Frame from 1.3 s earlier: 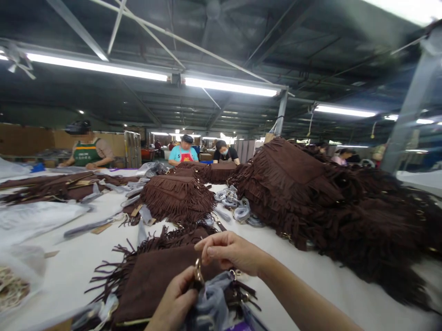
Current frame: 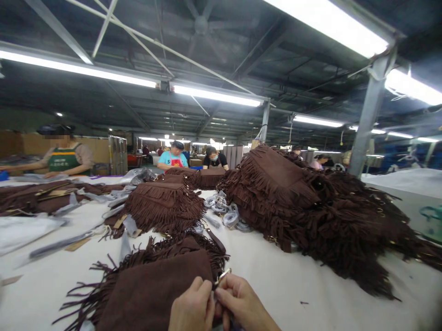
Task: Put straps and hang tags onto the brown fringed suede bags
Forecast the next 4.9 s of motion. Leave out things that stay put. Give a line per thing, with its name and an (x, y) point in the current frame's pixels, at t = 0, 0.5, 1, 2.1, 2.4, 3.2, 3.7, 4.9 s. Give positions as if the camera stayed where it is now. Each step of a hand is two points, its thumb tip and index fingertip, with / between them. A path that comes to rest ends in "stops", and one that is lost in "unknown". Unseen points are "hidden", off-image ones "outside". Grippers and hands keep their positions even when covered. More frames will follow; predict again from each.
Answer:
brown fringed suede bag: (155, 291) (155, 291) (155, 291) (162, 292) (162, 283) (160, 285) (156, 288) (152, 284)
plastic-wrapped coiled strap with gold clasps: (218, 308) (220, 311) (221, 318) outside outside outside outside outside
left hand: (206, 294)/(213, 299) (225, 284)/(219, 295) (219, 277)/(219, 292) (147, 273)/(142, 285) (148, 270)/(144, 281) (122, 310)/(132, 313) (118, 321)/(137, 306) (120, 298)/(119, 311)
right hand: (212, 290)/(217, 297) (223, 291)/(227, 298) (233, 281)/(234, 274) outside (159, 325)/outside (133, 316)/(144, 319) (140, 315)/(143, 321) (144, 282)/(145, 291)

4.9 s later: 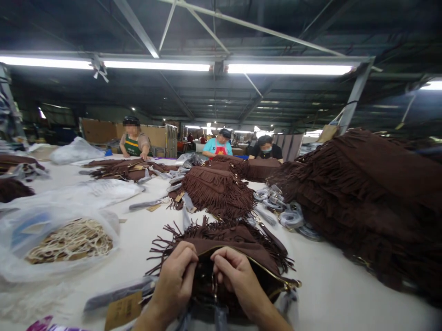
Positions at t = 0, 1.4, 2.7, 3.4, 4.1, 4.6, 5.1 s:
brown fringed suede bag: (224, 262) (224, 265) (224, 263) (226, 264) (225, 265) (229, 270) (227, 264)
plastic-wrapped coiled strap with gold clasps: (220, 314) (212, 320) (214, 318) (213, 318) (215, 329) outside (216, 305)
left hand: (196, 262)/(196, 272) (208, 281)/(206, 280) (207, 277)/(205, 287) (207, 276)/(208, 283) (202, 274)/(206, 284) (205, 280)/(209, 291) (194, 264)/(200, 254)
right hand: (214, 256)/(213, 263) (210, 270)/(209, 265) (210, 273)/(208, 278) (209, 273)/(208, 280) (209, 272)/(202, 282) unknown

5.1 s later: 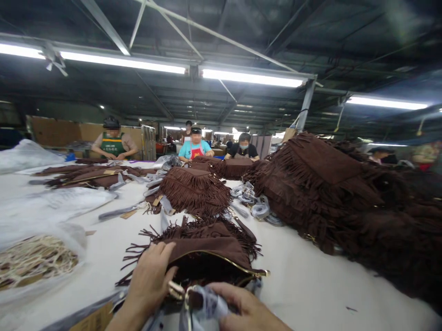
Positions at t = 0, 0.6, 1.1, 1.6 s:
plastic-wrapped coiled strap with gold clasps: (192, 300) (200, 278) (196, 292) hidden
left hand: (170, 266)/(176, 255) (178, 260)/(184, 267) (177, 267)/(184, 270) (191, 288)/(195, 285)

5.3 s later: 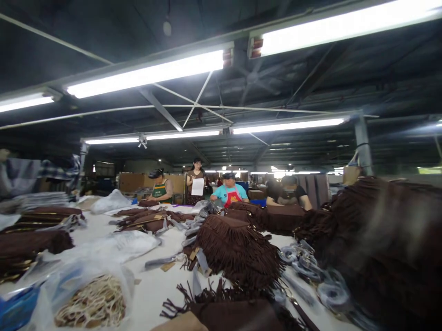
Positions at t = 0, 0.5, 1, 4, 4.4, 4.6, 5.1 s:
brown paper hang tag with string: hidden hidden hidden (98, 286) (103, 286) (104, 285) (128, 286)
left hand: outside (220, 314)/(225, 325) (170, 228)/(168, 234) (118, 303)/(122, 281) (118, 299)/(120, 285) stops

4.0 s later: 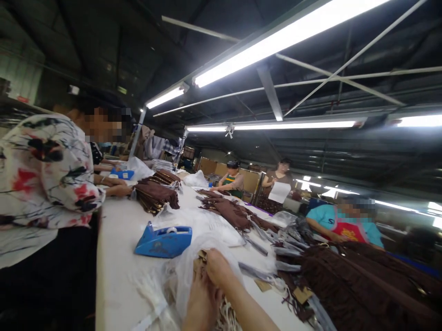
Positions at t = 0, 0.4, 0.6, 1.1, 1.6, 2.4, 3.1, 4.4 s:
brown paper hang tag with string: (202, 259) (204, 260) (206, 261) (250, 302) outside hidden hidden hidden
left hand: (217, 292)/(219, 268) (219, 289)/(218, 272) (219, 287)/(219, 272) (217, 288)/(217, 273) outside unknown
right hand: (201, 262)/(200, 260) (205, 262)/(202, 263) (219, 268)/(211, 266) (255, 306)/(253, 299) outside unknown

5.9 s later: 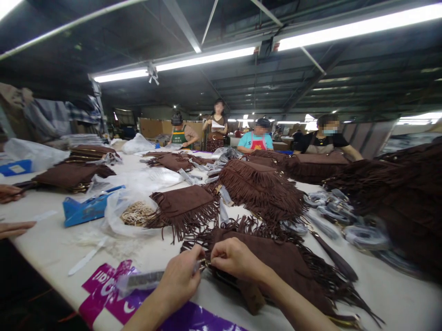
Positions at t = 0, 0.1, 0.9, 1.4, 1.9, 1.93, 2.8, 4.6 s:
brown paper hang tag with string: (252, 296) (251, 295) (240, 290) (239, 289) (230, 285) (222, 280) (220, 278) hidden
left hand: (194, 271)/(204, 263) (194, 270)/(203, 261) (196, 245)/(203, 244) (204, 257)/(207, 265) (191, 250)/(190, 256) (191, 248)/(189, 255) (207, 249)/(203, 256) unknown
right hand: (217, 261)/(212, 266) (216, 260)/(211, 265) (207, 251)/(211, 257) (208, 248)/(211, 254) (212, 248)/(208, 249) (211, 248)/(208, 249) (210, 247)/(211, 249) unknown

